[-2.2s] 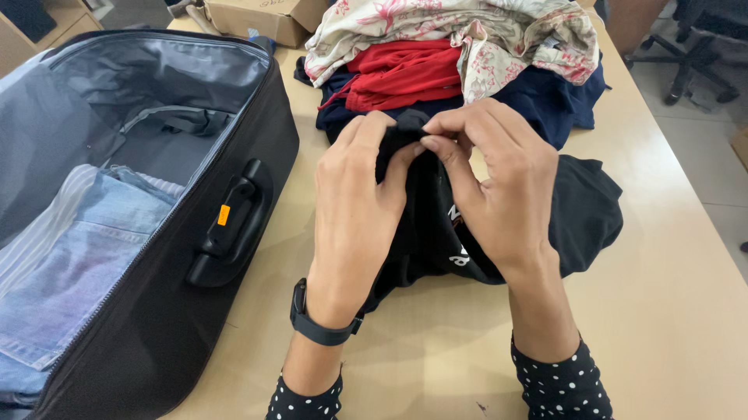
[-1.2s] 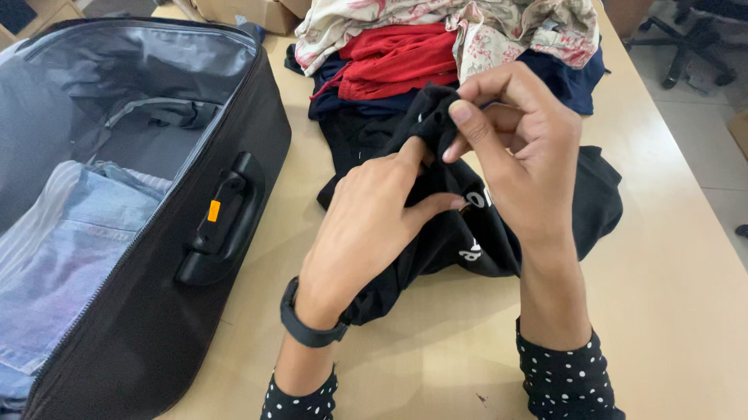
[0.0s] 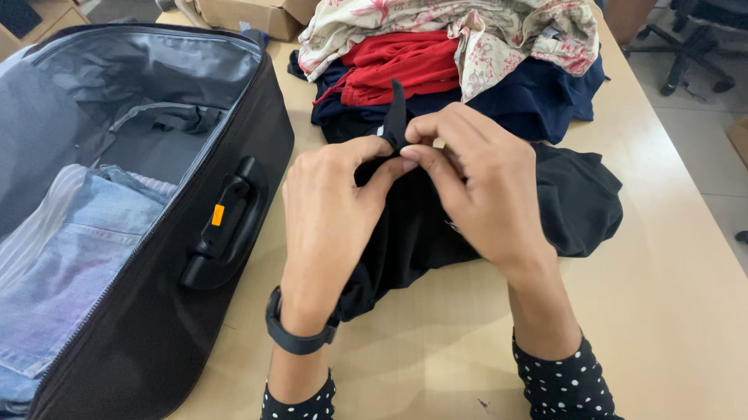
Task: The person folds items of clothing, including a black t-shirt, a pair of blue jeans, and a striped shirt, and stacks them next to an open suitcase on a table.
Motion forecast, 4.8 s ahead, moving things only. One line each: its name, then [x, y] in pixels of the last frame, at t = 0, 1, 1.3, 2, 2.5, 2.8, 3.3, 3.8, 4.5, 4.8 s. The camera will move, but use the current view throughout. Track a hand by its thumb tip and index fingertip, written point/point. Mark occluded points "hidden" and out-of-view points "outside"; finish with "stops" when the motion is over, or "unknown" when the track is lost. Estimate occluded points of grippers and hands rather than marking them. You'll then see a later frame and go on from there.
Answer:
black t-shirt with white logo: [435, 222] [447, 205] [452, 210] [316, 203] [318, 215] [374, 151] [354, 182] [359, 237] [367, 243] [393, 219]
left hand: [407, 156]/[388, 148] [380, 214]/[382, 142] [373, 182]/[387, 181] [168, 154]/[100, 109] [105, 173]/[97, 128] [109, 136]/[114, 94] [31, 196]/[30, 128] [205, 131]/[174, 62] [432, 252]/[419, 155] [393, 186]/[393, 117]
right hand: [414, 149]/[419, 135] [532, 102]/[526, 113] [563, 132]/[552, 135] [421, 217]/[409, 168] [492, 126]/[474, 116] outside/[727, 103] [642, 67]/[630, 50] [441, 213]/[433, 157] [454, 195]/[466, 175] [471, 137]/[468, 122]

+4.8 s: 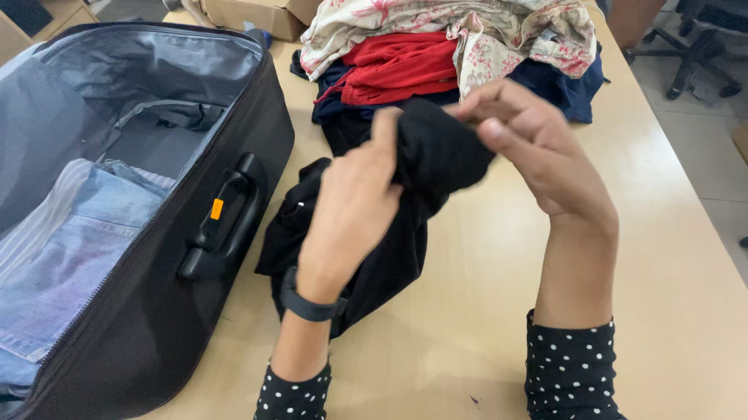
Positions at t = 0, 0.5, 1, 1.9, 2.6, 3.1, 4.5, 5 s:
black t-shirt with white logo: [392, 216] [395, 191] [421, 192] [404, 198] [423, 224] [406, 199] [519, 171] [564, 217]
left hand: [393, 183]/[394, 114] [380, 127]/[381, 104] [394, 141]/[384, 153] [306, 122]/[312, 84] [451, 190]/[442, 111] [345, 156]/[360, 104] [479, 286]/[435, 97] [505, 287]/[509, 237]
right hand: [470, 134]/[468, 119] [439, 169]/[433, 148] [533, 103]/[478, 75] [484, 157]/[492, 120] [470, 141]/[489, 115] [487, 131]/[512, 77] [694, 92]/[627, 79] outside

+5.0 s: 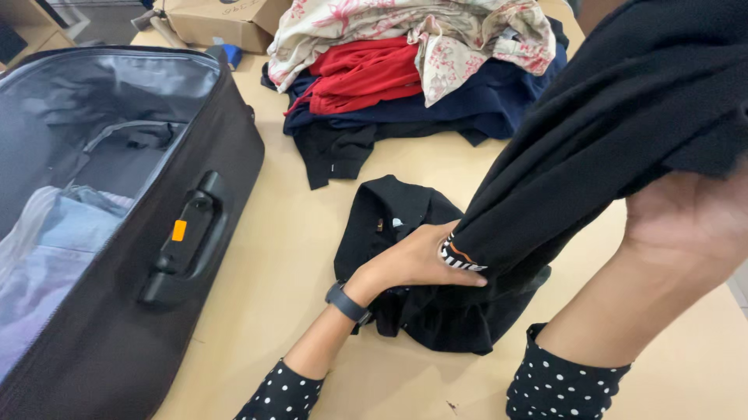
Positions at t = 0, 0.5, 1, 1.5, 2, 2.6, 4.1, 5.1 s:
black t-shirt with white logo: [514, 216] [525, 170] outside outside outside [384, 8] stops
light blue jeans: [47, 274] [47, 274] [47, 274] [47, 274] [47, 274] [47, 274] [20, 256] [58, 260]
left hand: [481, 286]/[484, 235] [409, 233]/[410, 203] [236, 15]/outside [311, 26]/outside [311, 71]/[301, 10] [265, 99]/[259, 67] [167, 210]/[167, 206] [32, 165]/[28, 200]
right hand: outside/[697, 46] outside [572, 22]/[552, 20] outside/[544, 12] [523, 26]/[545, 42] [458, 138]/[485, 108] [275, 246]/[269, 220] [279, 246]/[273, 220]

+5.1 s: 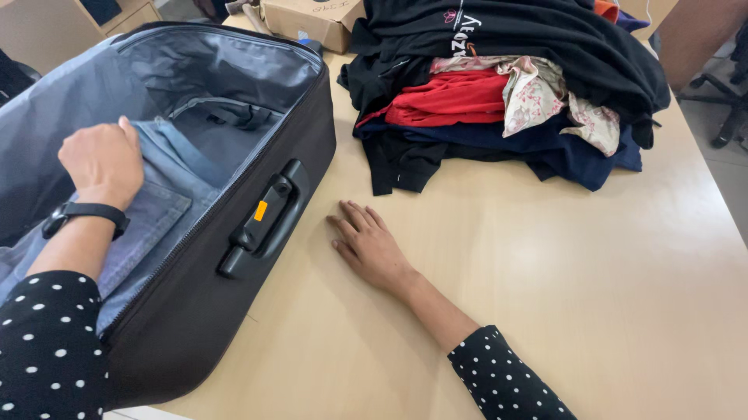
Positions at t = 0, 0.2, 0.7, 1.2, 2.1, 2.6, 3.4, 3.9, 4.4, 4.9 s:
light blue jeans: [146, 216] [144, 185] [239, 117] [462, 172] [605, 229] [548, 255] [382, 226] [442, 235] [447, 247] [445, 271]
left hand: [128, 124]/[115, 155] [104, 85]/[103, 116] [406, 162]/[335, 161] [600, 285]/[585, 269] [481, 199]/[443, 127] [443, 221]/[400, 217] [259, 121]/[292, 106] [356, 170]/[365, 186] [428, 131]/[444, 161] [468, 180]/[458, 171]
right hand: [334, 242]/[332, 216] [337, 246]/[330, 216] [383, 265]/[434, 99] [513, 259]/[549, 142] [634, 202]/outside [688, 212]/[715, 186] [473, 230]/[490, 129] [553, 205]/[603, 106] [473, 379]/[488, 186] [462, 257]/[495, 173]

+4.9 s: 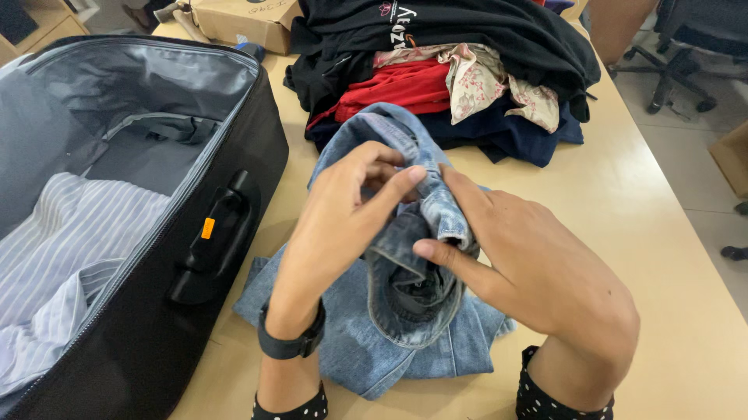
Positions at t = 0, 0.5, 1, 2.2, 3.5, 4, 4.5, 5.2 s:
light blue jeans: [392, 262] [401, 269] [422, 270] [369, 219] [422, 228] [399, 235] [356, 240] [371, 221]
left hand: [416, 171]/[408, 163] [401, 201]/[379, 119] [443, 244]/[444, 96] [306, 119]/[262, 134] [383, 205]/[375, 132] [334, 168]/[335, 125] [167, 140]/[221, 115] [194, 107]/[250, 86]
right hand: [420, 246]/[443, 160] [479, 203]/[447, 150] [492, 211]/[473, 158] [330, 340]/[374, 266] [530, 124]/[516, 110] [498, 146]/[510, 102] [464, 233]/[461, 183] [548, 135]/[526, 121]

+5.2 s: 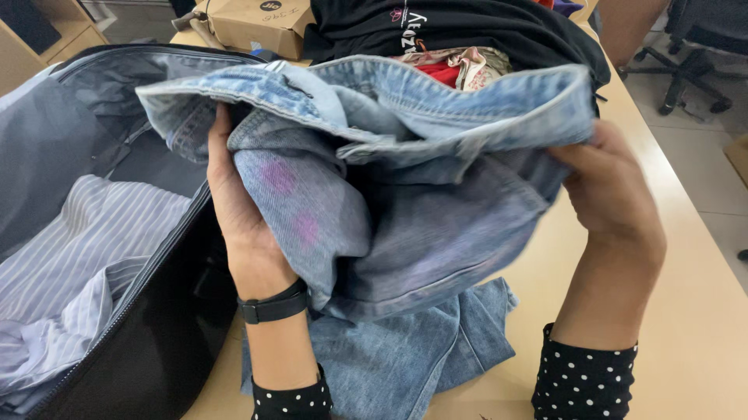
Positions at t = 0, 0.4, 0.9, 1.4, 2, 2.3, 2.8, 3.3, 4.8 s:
light blue jeans: [380, 222] [394, 206] [399, 266] [399, 266] [402, 266] [405, 265] [404, 264] [406, 264] [416, 300]
left hand: [215, 109]/[268, 89] [172, 184]/[214, 133] [290, 133]/[275, 116] [404, 236]/[375, 216] [423, 230]/[418, 221] [415, 232]/[408, 185] [411, 212]/[403, 160] [417, 209]/[396, 183] [398, 215]/[388, 195]
right hand: [556, 139]/[534, 125] [671, 117]/[632, 84] [615, 89]/[596, 75] [467, 238]/[446, 198] [448, 251]/[431, 225] [441, 238]/[432, 220] [444, 238]/[435, 220] [464, 180]/[460, 175] [421, 204]/[435, 168]

